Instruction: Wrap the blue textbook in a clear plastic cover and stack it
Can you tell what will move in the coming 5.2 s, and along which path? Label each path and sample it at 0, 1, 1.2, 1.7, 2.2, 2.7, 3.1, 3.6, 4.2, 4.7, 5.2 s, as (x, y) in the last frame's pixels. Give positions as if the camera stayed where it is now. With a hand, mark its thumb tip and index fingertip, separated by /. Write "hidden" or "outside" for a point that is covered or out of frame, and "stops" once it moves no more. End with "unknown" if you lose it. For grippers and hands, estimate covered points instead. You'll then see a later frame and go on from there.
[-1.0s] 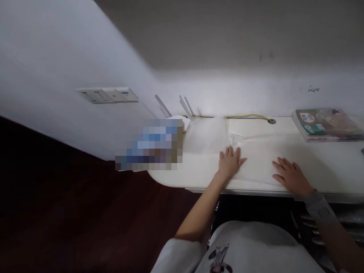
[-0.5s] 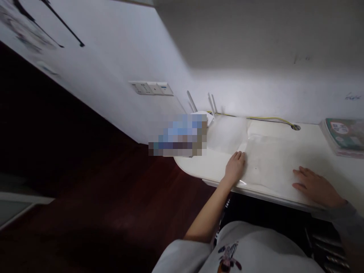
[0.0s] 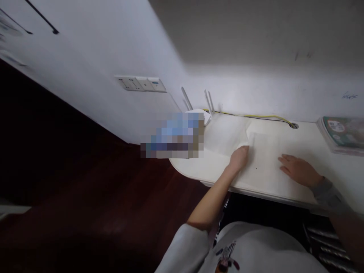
blue physics textbook: (176, 134) (176, 134) (176, 134) (178, 136) (193, 116) (279, 152) (267, 160) (265, 159) (273, 156) (275, 161) (275, 160)
clear plastic book cover: (274, 163) (269, 161) (266, 162) (260, 164) (268, 163) (293, 159) (293, 159) (293, 159) (293, 159) (309, 159) (319, 157)
left hand: (244, 154)/(250, 148) (233, 149)/(239, 140) (225, 144)/(227, 135) (193, 143)/(187, 138) (185, 116)/(189, 112) (261, 155)/(263, 151) (246, 164)/(244, 157) (244, 163)/(244, 154) (277, 184)/(276, 159) (294, 186)/(306, 179) (303, 189)/(308, 179)

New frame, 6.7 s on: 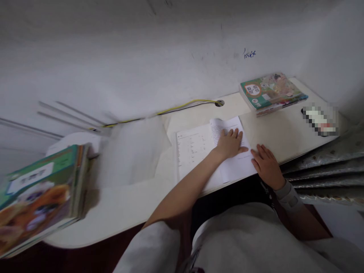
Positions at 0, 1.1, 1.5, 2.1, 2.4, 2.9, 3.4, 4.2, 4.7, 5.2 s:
blue physics textbook: (214, 154) (215, 153) (215, 153) (216, 154) (216, 154) (218, 155) (219, 154) (224, 151) (227, 149) (227, 149)
left hand: (248, 146)/(242, 132) (240, 146)/(240, 133) (245, 180)/(240, 153) (243, 151)/(234, 135) (241, 153)/(234, 138) (246, 151)/(239, 137) (244, 148)/(238, 138) (251, 150)/(244, 135) (258, 152)/(249, 135) (244, 174)/(251, 160)
right hand: (253, 160)/(251, 151) (253, 161)/(251, 152) (256, 155)/(254, 144) (256, 156)/(254, 144) (256, 156)/(254, 144) (253, 155)/(252, 142) (255, 152)/(254, 139) stops

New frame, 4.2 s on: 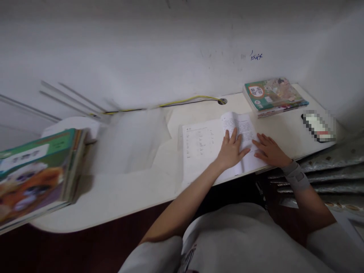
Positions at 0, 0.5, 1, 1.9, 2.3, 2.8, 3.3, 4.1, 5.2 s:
blue physics textbook: (222, 149) (226, 147) (226, 147) (225, 150) (225, 150) (223, 151) (225, 150) (224, 149) (214, 154)
clear plastic book cover: (222, 149) (224, 147) (225, 147) (224, 150) (223, 150) (222, 150) (222, 150) (221, 149) (211, 155)
left hand: (250, 150)/(244, 135) (256, 152)/(249, 135) (241, 172)/(249, 159) (251, 139)/(242, 125) (251, 140)/(241, 128) (245, 144)/(237, 130) (252, 140)/(243, 129) (253, 150)/(245, 133) (239, 162)/(235, 144)
right hand: (254, 155)/(252, 141) (257, 154)/(252, 142) (256, 153)/(253, 140) (257, 154)/(254, 138) (257, 154)/(254, 137) (253, 157)/(249, 140) (251, 156)/(247, 142) (253, 156)/(250, 137) (247, 169)/(244, 148)

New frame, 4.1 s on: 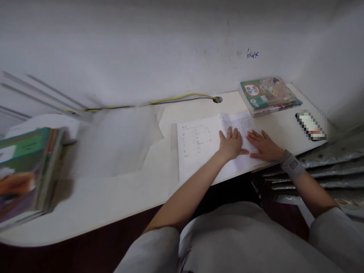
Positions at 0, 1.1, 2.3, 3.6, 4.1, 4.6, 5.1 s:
blue physics textbook: (220, 149) (210, 155) (211, 155) (243, 147) (242, 143) stops
clear plastic book cover: (217, 149) (207, 155) (203, 159) (190, 157) (205, 153) stops
left hand: (249, 150)/(241, 133) (235, 163)/(231, 143) (157, 160)/(161, 152) (138, 151)/(137, 157) (227, 158)/(217, 145) stops
right hand: (249, 156)/(246, 137) (244, 169)/(240, 148) (213, 183)/(207, 163) (255, 141)/(251, 133) (255, 140)/(251, 129) (257, 138)/(257, 130) (257, 138)/(255, 129)

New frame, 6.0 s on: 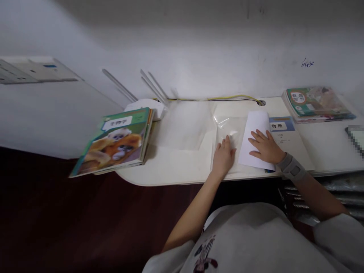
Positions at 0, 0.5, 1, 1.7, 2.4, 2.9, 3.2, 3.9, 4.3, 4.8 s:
blue physics textbook: (272, 143) (268, 144) (269, 145) (268, 144) (267, 145) (264, 146) (263, 146) stops
clear plastic book cover: (242, 145) (243, 146) (243, 147) (249, 147) (249, 147) (249, 147) (249, 147) (249, 147) (249, 147) (252, 149)
left hand: (233, 149)/(229, 136) (240, 151)/(233, 137) (239, 151)/(232, 137) (272, 181)/(274, 157) (276, 174)/(272, 157) (275, 172)/(268, 155) (269, 167)/(269, 154) (267, 165)/(265, 150) (265, 164)/(260, 150) (219, 150)/(216, 143)
right hand: (250, 152)/(247, 140) (242, 135)/(240, 127) (242, 128)/(244, 120) (257, 112)/(255, 106) (252, 130)/(251, 119) (250, 132)/(249, 121) (249, 135)/(246, 124) (247, 137)/(246, 123) (244, 139)/(245, 125) (245, 159)/(249, 143)

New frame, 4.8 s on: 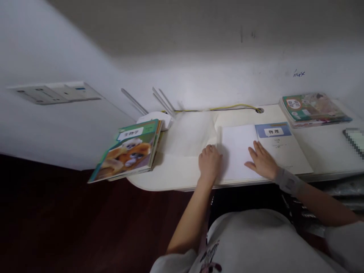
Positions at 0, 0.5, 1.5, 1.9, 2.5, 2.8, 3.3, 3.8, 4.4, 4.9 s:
blue physics textbook: (260, 152) (251, 154) (252, 148) stops
clear plastic book cover: (251, 154) (234, 165) (251, 144) (251, 144) (253, 144) (253, 143) (253, 146) stops
left hand: (220, 155)/(217, 149) (215, 159)/(213, 167) (226, 129)/(221, 124) (228, 129)/(226, 129) (270, 120)/(270, 120) (271, 124)/(273, 124) (267, 131)/(268, 132) (263, 127)/(265, 130) (259, 117)/(259, 115) (226, 146)/(222, 138)
right hand: (245, 164)/(249, 149) (259, 178)/(253, 162) (275, 131)/(280, 138) (276, 125)/(274, 126) (277, 126)/(275, 127) (278, 127)/(278, 128) (280, 129)/(280, 132) (275, 143)/(275, 145) (279, 139)/(278, 135) (276, 141)/(279, 135)

